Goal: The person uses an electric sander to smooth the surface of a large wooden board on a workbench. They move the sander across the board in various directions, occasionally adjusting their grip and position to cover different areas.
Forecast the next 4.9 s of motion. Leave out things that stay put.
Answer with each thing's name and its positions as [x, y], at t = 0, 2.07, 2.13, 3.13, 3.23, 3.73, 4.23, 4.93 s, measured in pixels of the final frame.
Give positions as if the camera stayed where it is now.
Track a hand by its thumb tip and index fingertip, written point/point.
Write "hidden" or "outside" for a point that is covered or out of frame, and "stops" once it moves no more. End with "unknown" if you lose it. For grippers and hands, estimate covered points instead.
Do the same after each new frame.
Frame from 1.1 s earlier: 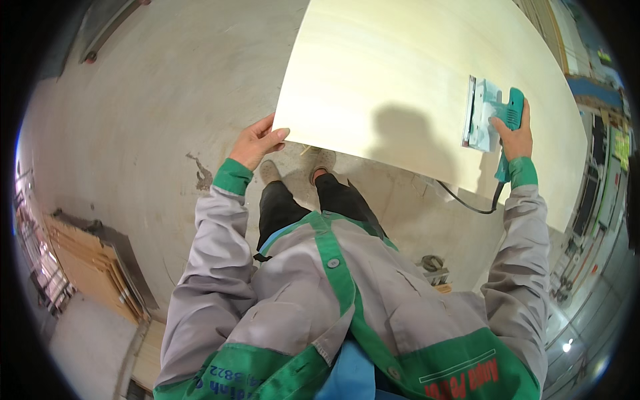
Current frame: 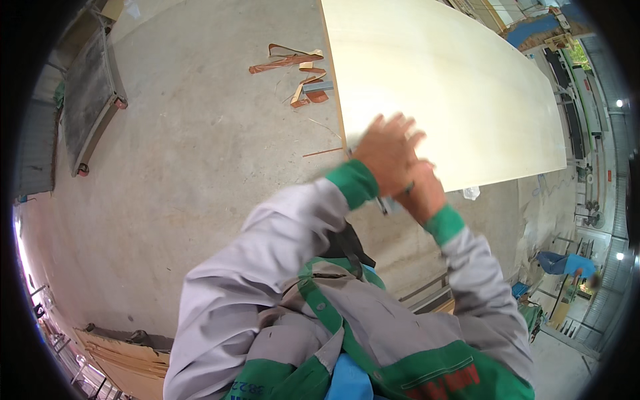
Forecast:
teal corded electric sander: [392, 178] [349, 20] [350, 31] outside outside [370, 60] [401, 145] outside
left hand: [426, 164]/[414, 137] outside [364, 11]/[356, 11] outside outside [385, 46]/[378, 49] [435, 140]/[420, 143] outside
right hand: [393, 188]/[398, 150] [346, 29]/[362, 23] [349, 52]/[365, 46] outside outside [368, 75]/[377, 76] [397, 188]/[409, 181] outside

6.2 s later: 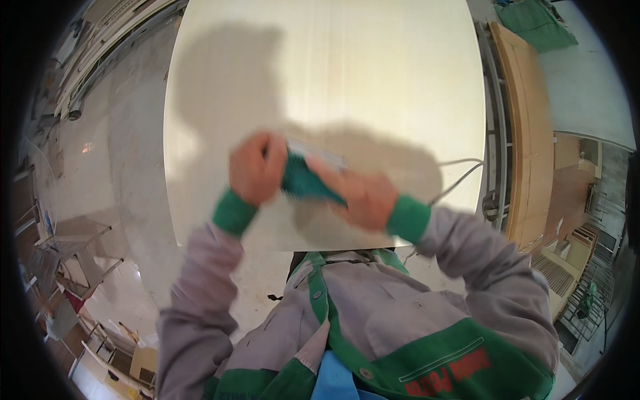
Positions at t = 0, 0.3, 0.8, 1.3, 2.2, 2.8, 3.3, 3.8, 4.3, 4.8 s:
teal corded electric sander: [308, 174] [320, 64] [336, 200] [439, 149] [189, 223] [183, 95] [182, 229] [175, 53] [154, 159] outside
left hand: [279, 140]/[272, 153] [294, 23]/[284, 25] [303, 176]/[305, 187] [443, 121]/[435, 123] [158, 213]/[167, 211] [166, 67]/[174, 64] [169, 231]/[169, 227] [186, 15]/[189, 21] [143, 163]/[145, 156] outside
right hand: [333, 203]/[310, 156] [349, 76]/[342, 54] [370, 226]/[349, 187] [456, 171]/[454, 139] [213, 217]/[205, 207] [180, 109]/[192, 88] [211, 268]/[216, 253] [168, 68]/[189, 47] [154, 210]/[166, 189] [178, 14]/[195, 10]

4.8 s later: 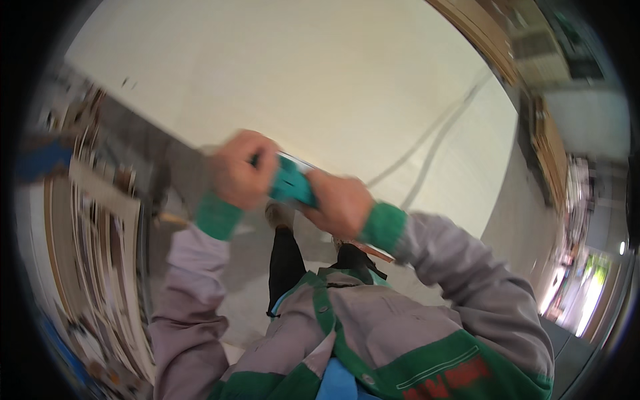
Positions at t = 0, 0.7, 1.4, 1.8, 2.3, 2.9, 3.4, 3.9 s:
teal corded electric sander: [290, 180] [387, 172] [466, 251] [375, 102] [236, 97] [450, 250] [466, 131] [370, 200]
left hand: [269, 148]/[269, 149] [395, 138]/[388, 138] [483, 231]/[478, 229] [385, 69]/[383, 75] [223, 54]/[223, 64] [473, 225]/[468, 223] [478, 104]/[472, 101] [355, 169]/[352, 168]
right hand: [306, 207]/[313, 186] [380, 201]/[398, 157] [460, 268]/[473, 243] [381, 134]/[395, 107] [227, 143]/[247, 85] [439, 274]/[454, 248] [477, 149]/[480, 129] [378, 239]/[376, 186]

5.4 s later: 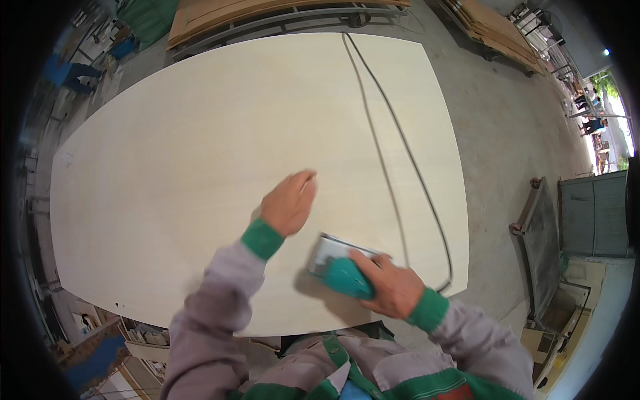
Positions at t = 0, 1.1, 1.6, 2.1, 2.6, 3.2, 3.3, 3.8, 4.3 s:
teal corded electric sander: [345, 268] [246, 92] [261, 296] [240, 336] [159, 312] [344, 326] [354, 321] [215, 351] [120, 302]
left hand: [311, 184]/[310, 175] [186, 348]/[192, 345] [211, 318]/[220, 309] [207, 322]/[221, 308] [109, 306]/[117, 299] [381, 327]/[360, 316] [395, 328]/[376, 318] [186, 340]/[188, 336] [89, 290]/[98, 288]
right hand: [364, 301]/[357, 251] [233, 91]/[236, 46] [290, 299]/[239, 273] [267, 347]/[222, 321] [145, 317]/[140, 309] [380, 333]/[358, 317] [392, 324]/[368, 316] [226, 346]/[198, 332] [116, 307]/[109, 293]

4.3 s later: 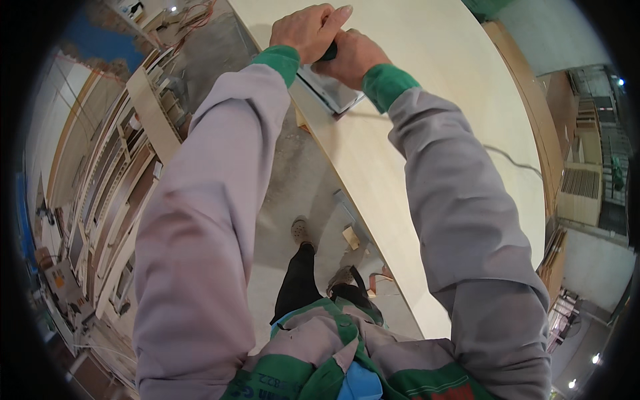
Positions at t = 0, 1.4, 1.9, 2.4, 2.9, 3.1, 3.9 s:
teal corded electric sander: [330, 75] [372, 103] [461, 178] [442, 242] [418, 166] [479, 140] [482, 195]
left hand: [350, 16]/[333, 27] [382, 72]/[376, 76] [394, 120]/[392, 74] [373, 129]/[371, 74] [283, 29]/[260, 8] [264, 17]/[256, 30] [247, 23]/[245, 44]
right hand: [318, 67]/[326, 48] [353, 130]/[360, 99] [461, 194]/[494, 168] [437, 252]/[480, 243] [405, 192]/[453, 160] [478, 135]/[512, 129] [477, 204]/[515, 197]

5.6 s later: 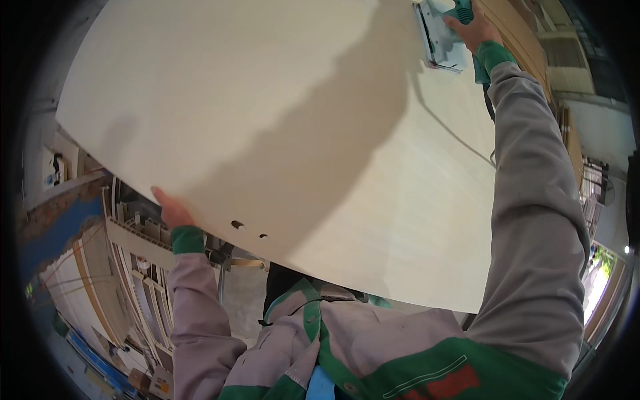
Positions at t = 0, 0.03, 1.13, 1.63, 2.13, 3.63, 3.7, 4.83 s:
teal corded electric sander: [448, 32] [441, 29] [285, 139] outside outside [143, 183] [147, 180] [444, 291]
left hand: [153, 187]/[172, 189] [153, 186]/[172, 188] [162, 178]/[183, 174] [166, 195]/[182, 189] [177, 188]/[192, 181] [105, 160]/[113, 138] [115, 154]/[127, 137] [463, 302]/[457, 289]
right hand: [450, 23]/[477, 1] [442, 19]/outside [296, 155]/[313, 84] outside outside [136, 208]/[123, 170] [136, 208]/[130, 178] [442, 312]/[446, 303]

